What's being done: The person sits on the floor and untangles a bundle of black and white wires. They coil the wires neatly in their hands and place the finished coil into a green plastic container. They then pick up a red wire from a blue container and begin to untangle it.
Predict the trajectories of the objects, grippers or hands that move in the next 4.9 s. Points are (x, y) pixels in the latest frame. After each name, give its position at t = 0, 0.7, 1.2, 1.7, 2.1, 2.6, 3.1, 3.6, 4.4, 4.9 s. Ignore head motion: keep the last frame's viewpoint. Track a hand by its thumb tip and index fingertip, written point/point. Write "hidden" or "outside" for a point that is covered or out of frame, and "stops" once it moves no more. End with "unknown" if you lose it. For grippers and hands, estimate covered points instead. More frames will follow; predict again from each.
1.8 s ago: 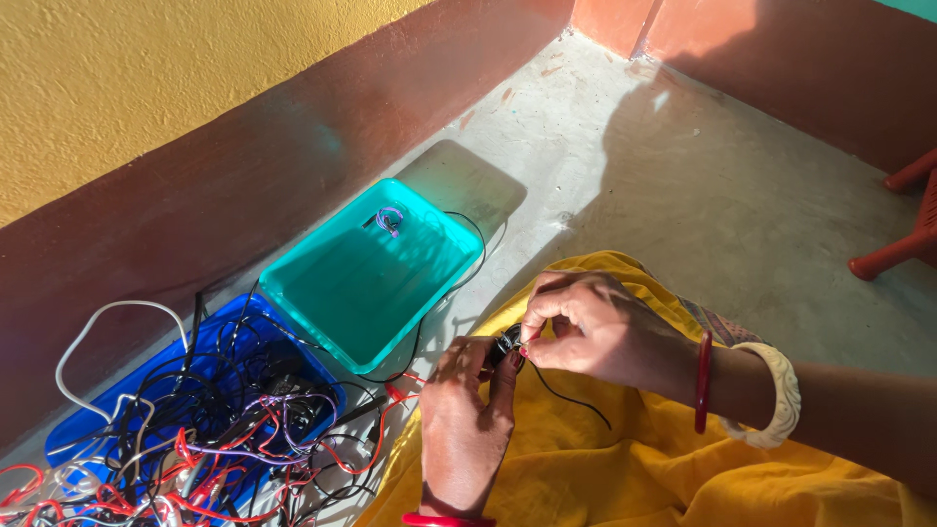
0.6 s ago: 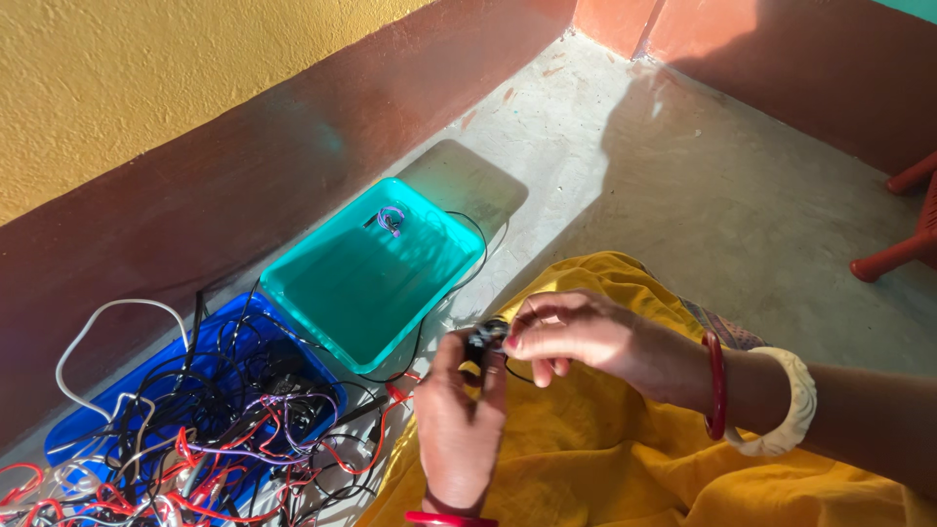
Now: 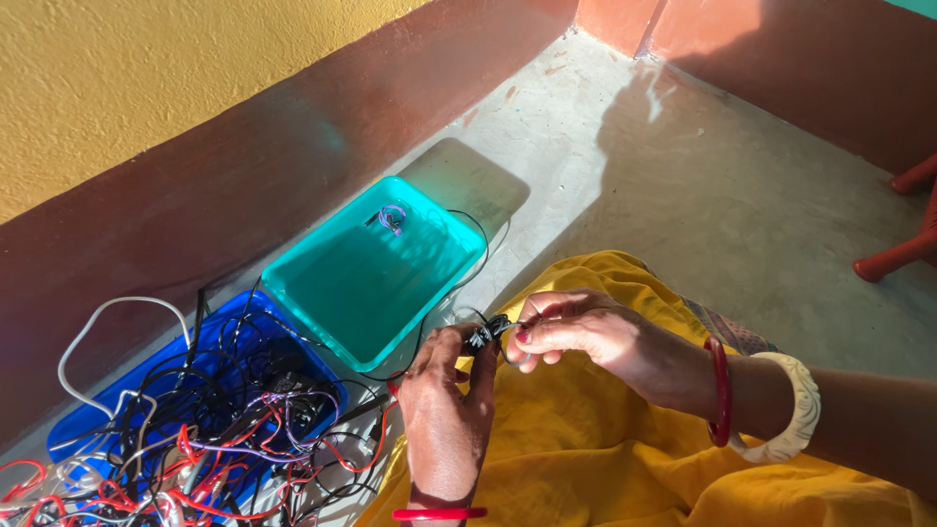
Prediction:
coiled black cable with yellow connector: (488, 334) (480, 343) (484, 336) (479, 338) (487, 344) (490, 371) (515, 388) (483, 364) (497, 348) (508, 346)
left hand: (494, 344)/(480, 328) (484, 357)/(475, 317) (488, 353)/(478, 334) (484, 354)/(478, 334) (501, 352)/(496, 339) (496, 371)/(487, 353) (522, 379)/(512, 363) (480, 355)/(479, 339) (503, 362)/(490, 336) (508, 363)/(499, 334)
right hand: (529, 337)/(525, 354) (523, 326)/(526, 344) (524, 323)/(538, 328) (528, 347)/(539, 322) (538, 298)/(530, 310) (523, 326)/(524, 331) (532, 331)/(538, 346) (516, 338)/(521, 317) (529, 351)/(522, 328) (534, 349)/(520, 325)

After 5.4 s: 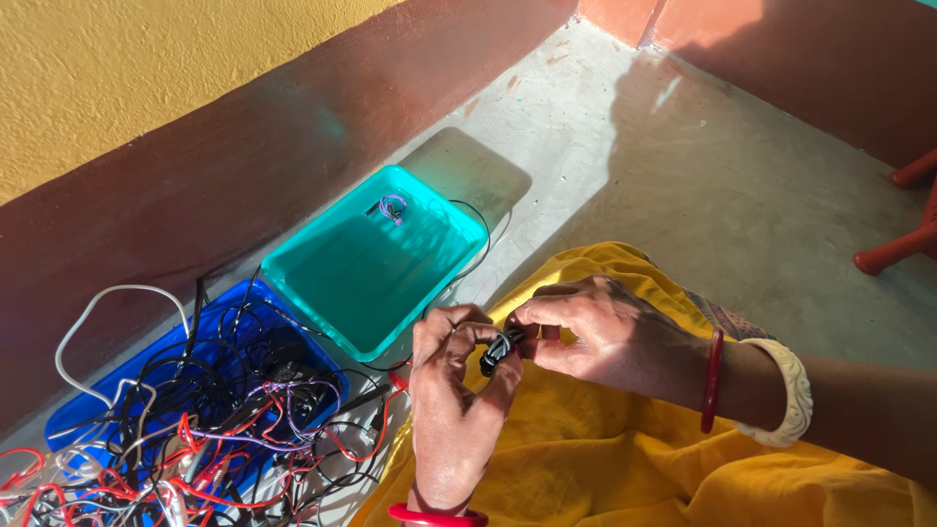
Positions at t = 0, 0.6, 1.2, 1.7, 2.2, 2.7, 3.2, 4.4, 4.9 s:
coiled black cable with yellow connector: (501, 348) (490, 330) (505, 322) (485, 334) (514, 350) (524, 358) (508, 356) (518, 360) (537, 368)
left hand: (511, 369)/(504, 343) (486, 337)/(496, 326) (517, 341)/(513, 325) (475, 328)/(483, 338) (498, 338)/(515, 348) (509, 351)/(520, 327) (510, 364)/(498, 338) (504, 357)/(510, 338) (527, 367)/(523, 346)
right hand: (534, 349)/(519, 329) (518, 340)/(519, 323) (524, 344)/(528, 323) (542, 320)/(528, 307) (536, 359)/(518, 348) (533, 310)/(533, 308) (544, 386)/(522, 374) (531, 324)/(533, 320) (539, 302)/(537, 313)

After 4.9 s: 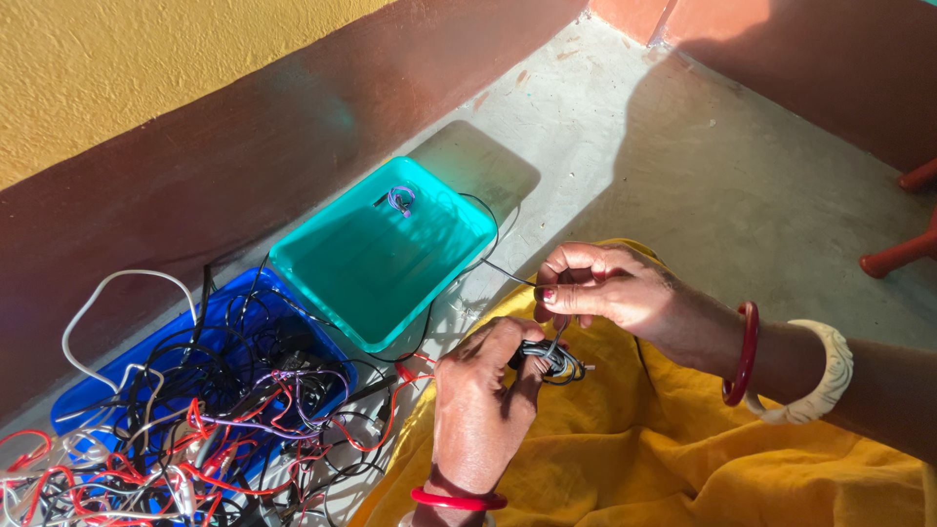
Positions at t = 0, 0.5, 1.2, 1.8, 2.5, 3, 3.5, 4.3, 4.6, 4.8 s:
coiled black cable with yellow connector: (549, 360) (528, 348) (517, 330) (526, 330) (517, 332) (510, 317) (516, 311) (520, 328) (522, 338) (513, 333)
left hand: (538, 359)/(536, 338) (524, 341)/(524, 325) (511, 339)/(500, 318) (528, 350)/(515, 339) (510, 345)/(467, 340) (500, 334)/(476, 316) (511, 338)/(483, 294) (494, 330)/(470, 310) (501, 335)/(482, 307) (489, 328)/(468, 303)
right hand: (551, 295)/(549, 306) (551, 299)/(550, 323) (538, 355)/(541, 337) (553, 334)/(533, 309) (536, 342)/(522, 313) (538, 326)/(544, 303) (531, 332)/(534, 325) (534, 330)/(548, 308) (550, 313)/(530, 310) (557, 330)/(548, 326)

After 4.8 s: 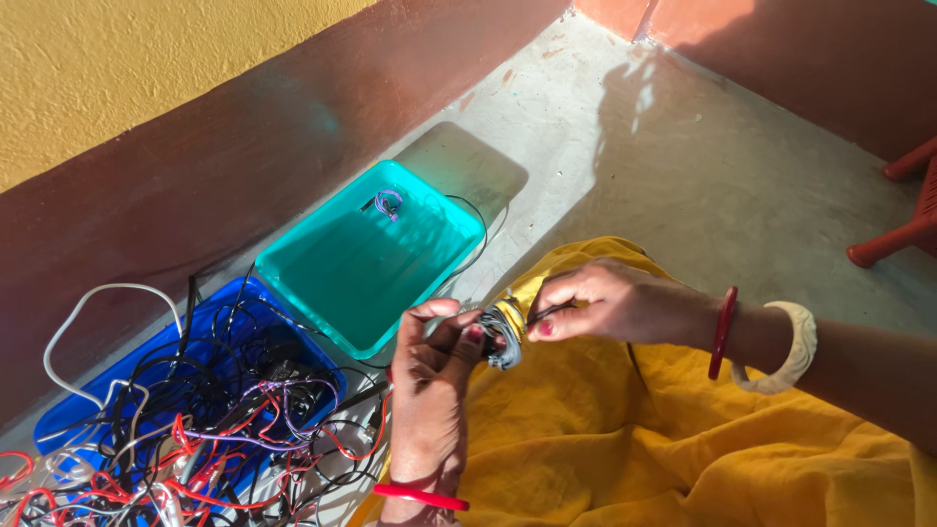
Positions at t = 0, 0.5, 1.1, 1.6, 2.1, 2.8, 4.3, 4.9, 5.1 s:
coiled black cable with yellow connector: (501, 335) (483, 329) (488, 333) (509, 335) (519, 343) (516, 324) (503, 330) (504, 336) (509, 331)
left hand: (476, 331)/(455, 307) (454, 325)/(434, 299) (462, 327)/(442, 307) (484, 333)/(466, 308) (521, 350)/(488, 304) (513, 339)/(481, 307) (509, 341)/(475, 328) (514, 356)/(478, 327) (522, 349)/(485, 316)
right hand: (546, 331)/(537, 327) (571, 291)/(555, 302) (554, 352)/(542, 329) (528, 338)/(519, 319) (532, 336)/(515, 306) (537, 339)/(536, 326) (527, 330)/(525, 320) (536, 356)/(527, 338) (536, 347)/(531, 334)

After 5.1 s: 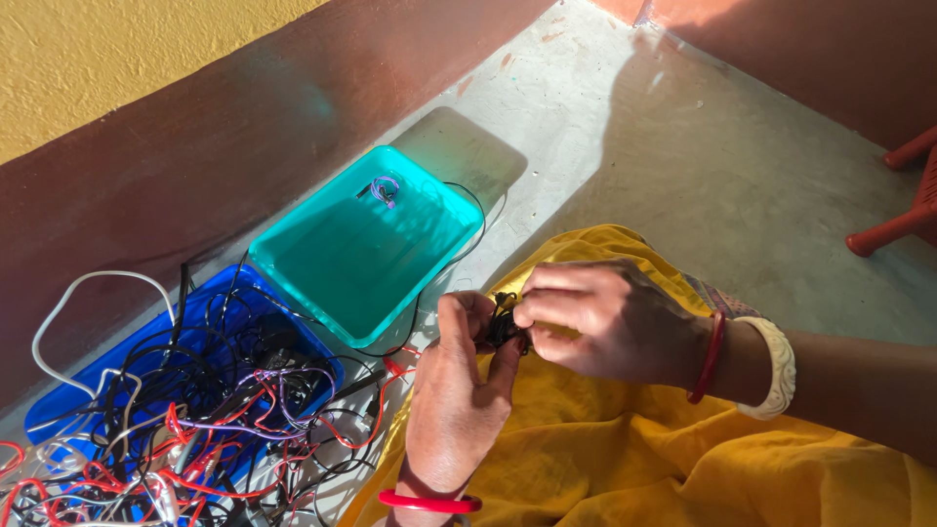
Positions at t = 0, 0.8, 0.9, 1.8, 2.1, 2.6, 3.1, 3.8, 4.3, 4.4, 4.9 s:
coiled black cable with yellow connector: (505, 322) (510, 326) (516, 330) (509, 335) (516, 353) (519, 333) (510, 326) (499, 315) (501, 320) (503, 322) (506, 311)
left hand: (518, 340)/(481, 307) (500, 334)/(495, 316) (509, 332)/(502, 321) (499, 337)/(495, 318) (507, 353)/(515, 323) (512, 339)/(515, 310) (499, 330)/(500, 307) (503, 326)/(487, 306) (514, 329)/(464, 302) (510, 333)/(462, 308) (481, 322)/(473, 308)
right hand: (532, 339)/(527, 325) (535, 343)/(536, 332) (536, 348)/(540, 338) (528, 326)/(531, 319) (540, 305)/(538, 305) (545, 327)/(541, 329) (545, 319)/(533, 318) (527, 324)/(528, 293) (528, 318)/(516, 290) (532, 319)/(517, 294) (529, 300)/(523, 281)

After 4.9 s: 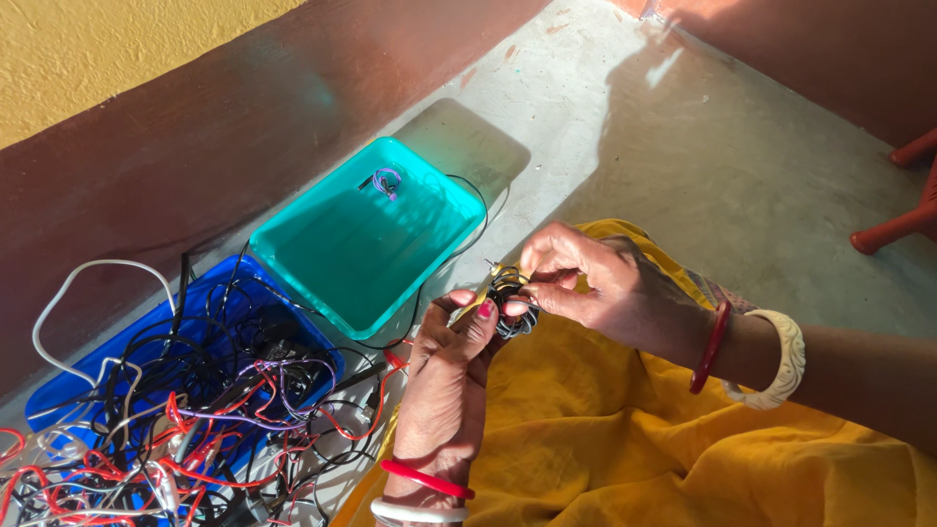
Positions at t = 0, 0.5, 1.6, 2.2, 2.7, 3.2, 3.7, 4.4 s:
coiled black cable with yellow connector: (509, 302) (511, 306) (531, 321) (524, 312) (520, 315) (507, 313) stops
left hand: (485, 312)/(476, 299) (495, 311)/(487, 291) (519, 324)/(520, 297) (502, 313)/(504, 290) (516, 316)/(517, 309) (455, 292)/(515, 313) (492, 317)/(500, 295) (502, 327)/(521, 316)
right hand: (533, 291)/(528, 272) (534, 302)/(536, 294) (549, 305)/(530, 295) (543, 294)/(524, 281) (540, 300)/(515, 287) (545, 311)/(520, 288) (535, 293)/(516, 265) (523, 301)/(505, 284)

